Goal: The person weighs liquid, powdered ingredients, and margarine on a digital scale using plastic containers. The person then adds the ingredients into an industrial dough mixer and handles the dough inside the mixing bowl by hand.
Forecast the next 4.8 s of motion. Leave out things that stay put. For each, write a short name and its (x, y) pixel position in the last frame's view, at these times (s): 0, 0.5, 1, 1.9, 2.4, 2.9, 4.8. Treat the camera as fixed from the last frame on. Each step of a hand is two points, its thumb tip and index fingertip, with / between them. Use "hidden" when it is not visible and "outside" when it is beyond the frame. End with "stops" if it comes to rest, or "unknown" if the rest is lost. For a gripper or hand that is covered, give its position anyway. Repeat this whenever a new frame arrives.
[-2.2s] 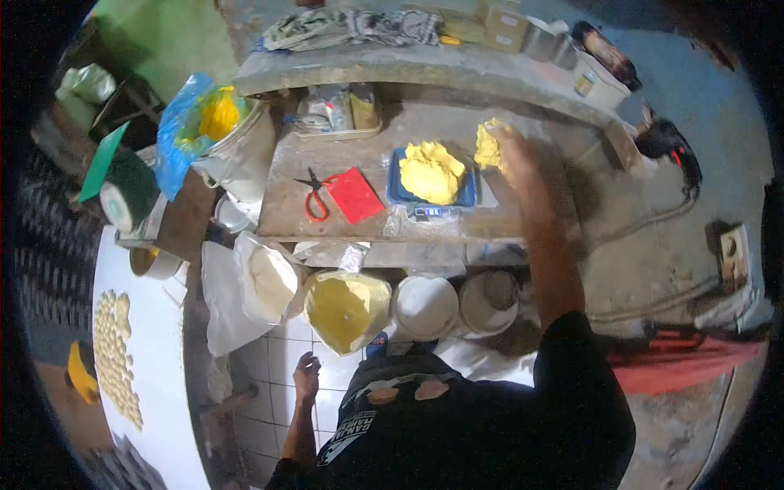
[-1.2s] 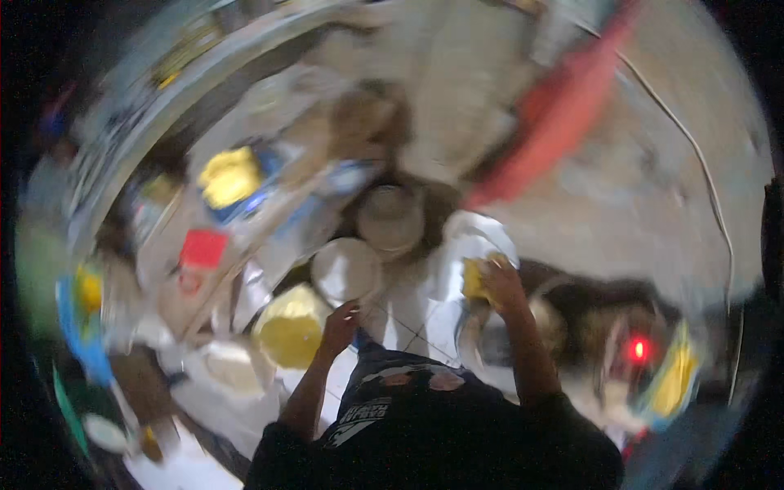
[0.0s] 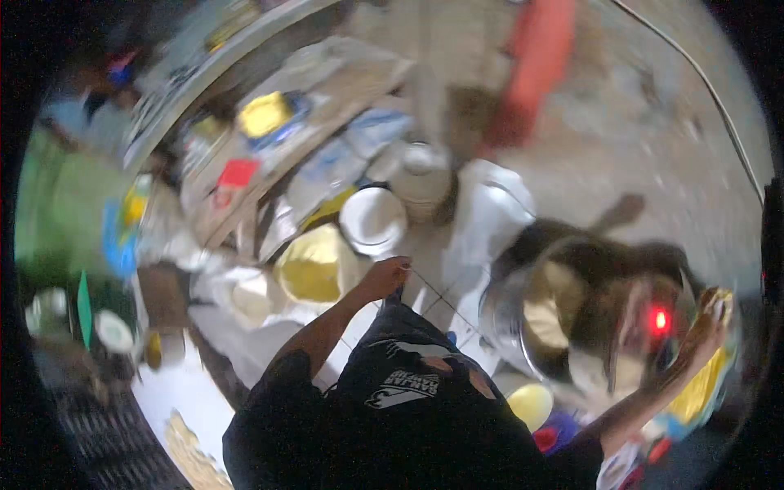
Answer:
blue plastic tray of margarine: (270, 118) (270, 118) (270, 118) (264, 123) (286, 98) (349, 69) (364, 70)
small margarine-smeared clear plastic bag: (714, 307) (413, 82) (328, 91) (353, 118) (408, 147) (468, 190) hidden
left hand: (406, 273)/(406, 262) (314, 245)/(314, 236) (255, 189)/(256, 183) (253, 156)/(260, 158) (279, 130)/(282, 133) (358, 97)/(365, 99) (269, 124)/(281, 120)
right hand: (716, 300)/(718, 288) (405, 79)/(406, 74) (326, 90)/(322, 90) (349, 120)/(349, 119) (403, 143)/(402, 146) (473, 178)/(465, 183) (492, 372)/(493, 366)

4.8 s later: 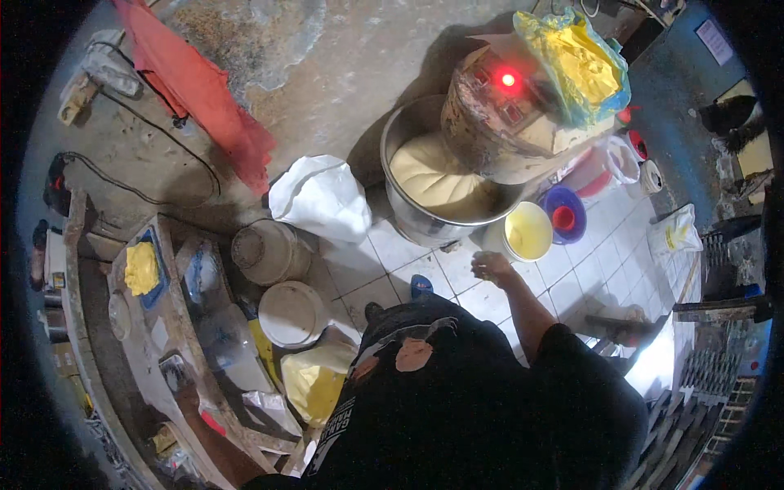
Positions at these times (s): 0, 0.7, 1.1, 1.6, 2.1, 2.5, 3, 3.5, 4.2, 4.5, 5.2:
left hand: (169, 375)/(169, 363) (253, 362)/(232, 359) (391, 345)/(373, 342) (363, 331)/(348, 326) (380, 363)/(366, 359) (372, 352)/(362, 349) (375, 358)/(368, 356) (377, 354)/(371, 351) (385, 363)/(380, 362) (378, 362)/(373, 359) (378, 358)/(374, 355)
right hand: (479, 262)/(475, 258) (457, 177)/(454, 178) (452, 187)/(449, 185) (431, 208)/(430, 198) (408, 206)/(406, 193) (418, 213)/(417, 201) (400, 203)/(396, 195) (424, 215)/(423, 209) (428, 215)/(427, 212) (425, 214)/(426, 208) (429, 219)/(426, 216)

